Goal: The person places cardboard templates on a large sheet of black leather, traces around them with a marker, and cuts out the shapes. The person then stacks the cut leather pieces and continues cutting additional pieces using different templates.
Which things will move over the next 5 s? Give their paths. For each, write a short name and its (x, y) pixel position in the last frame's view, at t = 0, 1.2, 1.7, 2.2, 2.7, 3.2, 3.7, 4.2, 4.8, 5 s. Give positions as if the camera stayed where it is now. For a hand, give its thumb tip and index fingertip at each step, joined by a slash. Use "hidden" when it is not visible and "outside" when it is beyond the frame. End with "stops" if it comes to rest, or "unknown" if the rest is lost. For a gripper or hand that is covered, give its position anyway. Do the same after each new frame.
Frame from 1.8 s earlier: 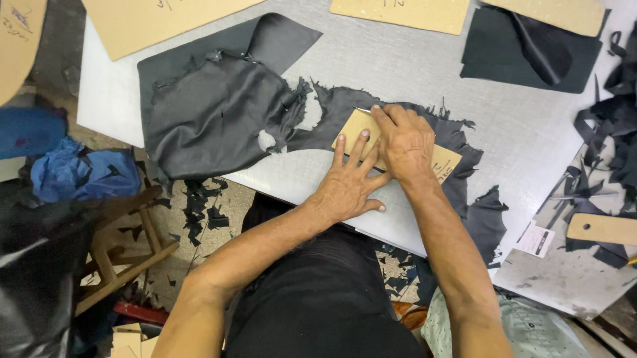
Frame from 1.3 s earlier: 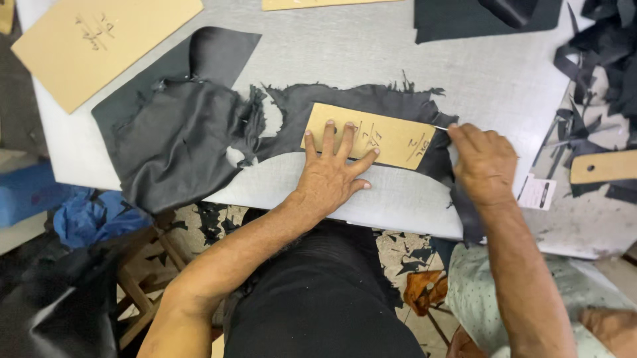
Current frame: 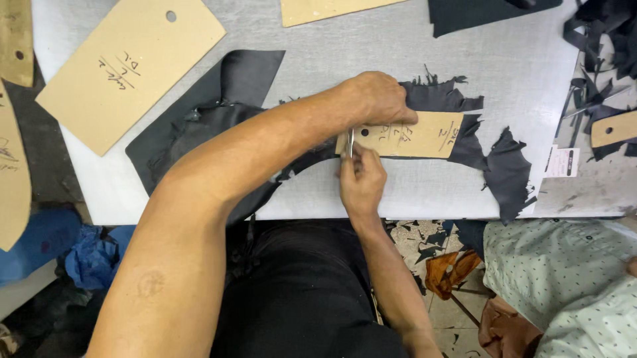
small metal cutting knife: (351, 143) (417, 161) (447, 144) (446, 138) outside outside outside (527, 87) (529, 102) (493, 91)
rectangular cardboard template: (401, 134) (401, 134) (339, 72) (294, 59) stops
wide black leather rectangle: (478, 14) (478, 14) (478, 14) (478, 14) (478, 14) (478, 14) outside outside stops
narrow black leather rectangle: outside outside outside outside outside outside (396, 5) outside (340, 35) (340, 35)
black leather rectangle: hidden hidden hidden hidden hidden hidden (371, 43) outside (430, 100) (425, 102)
black leather rectangle: hidden hidden (393, 131) (414, 133) (430, 103) (435, 100) (435, 100) (435, 100) (451, 93) (459, 89)
left hand: (387, 120)/(397, 124) (348, 123)/(408, 128) (310, 125)/(312, 70) (400, 140)/(411, 113) (387, 112)/(374, 95) outside (332, 43)/(319, 41) outside (384, 120)/(383, 96) (400, 132)/(402, 106)
right hand: (348, 155)/(352, 146) (442, 170)/(425, 156) (441, 150)/(458, 137) (449, 132)/(455, 125) (525, 4)/outside outside outside (511, 83)/(513, 78) (509, 100)/(509, 97) (480, 97)/(494, 92)

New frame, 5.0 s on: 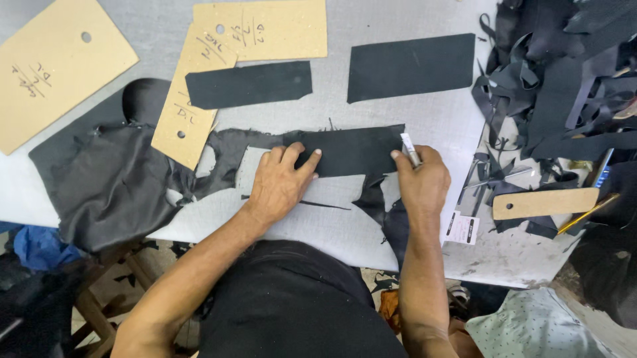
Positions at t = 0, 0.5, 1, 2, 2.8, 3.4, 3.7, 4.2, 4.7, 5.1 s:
small metal cutting knife: (410, 150) (441, 147) outside (344, 226) (278, 222) (192, 217) (206, 268) (265, 278) (432, 233) (438, 195)
rectangular cardboard template: (193, 94) (193, 94) (193, 94) (36, 72) outside outside outside hidden hidden hidden
black leather rectangle: (343, 151) (370, 138) hidden hidden hidden hidden hidden hidden hidden hidden
ragged black leather offcut: hidden hidden (304, 136) (304, 136) (304, 136) (304, 136) (304, 136) (304, 136) (304, 136) (319, 140)
thin black leather sliver: (320, 205) (320, 205) (320, 205) (320, 205) (320, 205) (320, 205) (320, 205) (320, 205) (320, 205) (312, 220)
left hand: (314, 176)/(317, 152) (333, 142)/(336, 124) outside (116, 119)/(101, 96) (22, 251)/outside outside outside (199, 274)/(209, 264) (260, 191)/(255, 179) (303, 223)/(299, 220)
right hand: (397, 154)/(412, 151) (412, 124)/(428, 119) outside (329, 221)/(331, 211) (267, 227)/(265, 210) (195, 227)/(188, 219) (209, 272)/(200, 267) (269, 277)/(263, 265) (412, 229)/(422, 230) (418, 192)/(421, 197)

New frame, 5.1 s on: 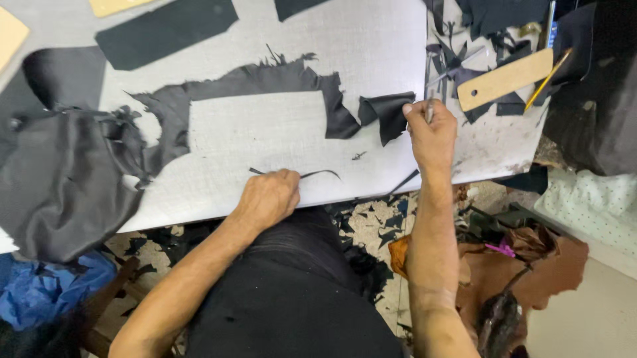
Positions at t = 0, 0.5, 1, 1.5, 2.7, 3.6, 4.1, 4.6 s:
small metal cutting knife: (429, 109) (255, 152) (202, 153) (296, 56) (278, 124) (141, 21) (364, 75) (343, 126)
large black leather sheet: (65, 169) (65, 169) (65, 169) (65, 169) (65, 169) outside (70, 154) (147, 132)
ragged black leather offcut: (284, 78) (262, 73) (262, 73) (268, 78) hidden hidden hidden hidden
thin black leather sliver: (304, 175) (320, 171) (320, 171) (320, 171) hidden hidden hidden hidden
left hand: (296, 185)/(291, 183) (172, 158)/(166, 151) (168, 143)/(147, 129) (165, 145)/(152, 135) (112, 158)/(102, 144) outside outside unknown
right hand: (407, 114)/(412, 118) (263, 163)/(258, 141) (203, 161)/(199, 143) (307, 77)/(303, 62) (279, 122)/(270, 113) (139, 50)/(145, 39) (342, 90)/(350, 80) (329, 133)/(343, 134)

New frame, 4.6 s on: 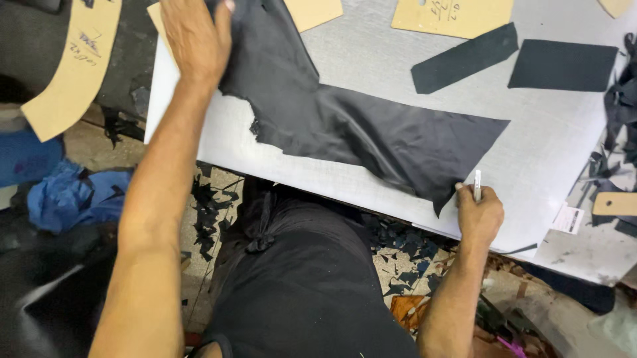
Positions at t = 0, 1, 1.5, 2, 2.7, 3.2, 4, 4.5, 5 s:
small metal cutting knife: (478, 185) (466, 177) (476, 171) (477, 160) (494, 179) (495, 184) (486, 188) (481, 191) (477, 186)
large black leather sheet: (323, 119) (337, 147) (344, 143) (324, 133) (324, 133) (323, 134) (315, 128) (319, 134) (319, 134)
rounded square black leather piece: outside outside outside outside outside outside outside outside (525, 83)
right hand: (463, 185)/(470, 191) (448, 179)/(453, 176) (456, 173)/(457, 174) (459, 159)/(460, 161) (478, 175)/(481, 177) (478, 180)/(480, 181) (472, 184)/(471, 186) (466, 185)/(467, 187) (464, 180)/(461, 185)

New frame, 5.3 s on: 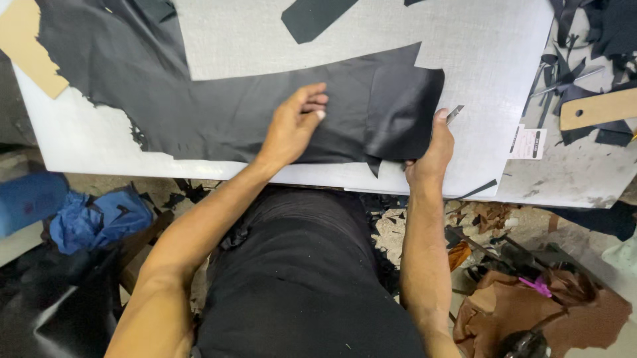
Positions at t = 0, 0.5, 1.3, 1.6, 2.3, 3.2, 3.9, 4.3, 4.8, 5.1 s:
small metal cutting knife: (453, 115) (445, 142) (446, 124) (448, 124) (399, 140) (461, 115) (323, 146) (295, 156) (290, 190) (347, 190)
long curved cardboard template: outside outside outside outside outside outside outside outside outside (192, 174)
rounded square black leather piece: (404, 112) (403, 115) (301, 116) (291, 112) (335, 122) (465, 96) (458, 100) stops
left hand: (320, 115)/(323, 88) (351, 137)/(350, 114) (298, 125)/(286, 102) (254, 102)/(248, 83) (258, 105)/(259, 89) (401, 140)/(393, 82) (202, 123)/(161, 84) (27, 109)/outside (51, 105)/(42, 69) (200, 199)/(208, 163)
right hand: (445, 113)/(422, 120) (420, 142)/(421, 142) (423, 125)/(420, 128) (427, 126)/(424, 130) (385, 141)/(400, 139) (447, 116)/(452, 119) (315, 149)/(324, 143) (289, 160)/(296, 151) (284, 189)/(290, 182) (345, 189)/(349, 170)

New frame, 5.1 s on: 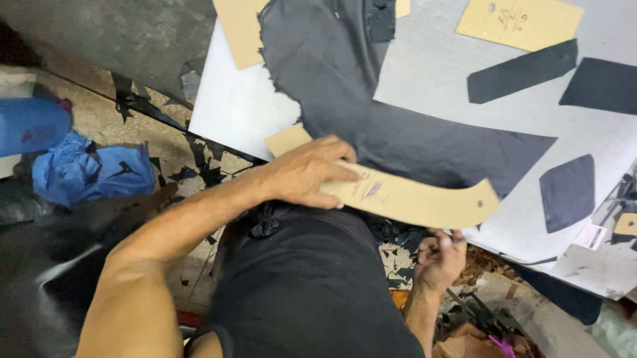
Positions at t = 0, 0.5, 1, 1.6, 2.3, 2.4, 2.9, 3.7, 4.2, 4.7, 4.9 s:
small metal cutting knife: (445, 234) (477, 188) (481, 174) (498, 179) (508, 178) (514, 177) (523, 174) (456, 219) (446, 232) (449, 226) (454, 223)
long curved cardboard template: (383, 194) (386, 148) (404, 148) (404, 137) (393, 142) (399, 141) (400, 138) (378, 163) (368, 161) (371, 162) (376, 164)
left hand: (336, 207)/(356, 178) (341, 158)/(357, 137) (364, 171)/(364, 142) (335, 119)/(336, 97) (307, 113)/(298, 81) (289, 104)/(282, 72) (283, 93)/(285, 73) (307, 129)/(297, 94) (294, 128)/(284, 99) (284, 128)/(289, 104) (296, 128)/(299, 106)
right hand: (446, 233)/(449, 217) (469, 185)/(479, 172) (476, 174)/(488, 159) (493, 177)/(502, 165) (502, 173)/(512, 163) (505, 172)/(519, 162) (518, 173)/(529, 164) (446, 218)/(466, 200) (445, 225)/(461, 208) (445, 218)/(464, 205) (448, 217)/(477, 208)

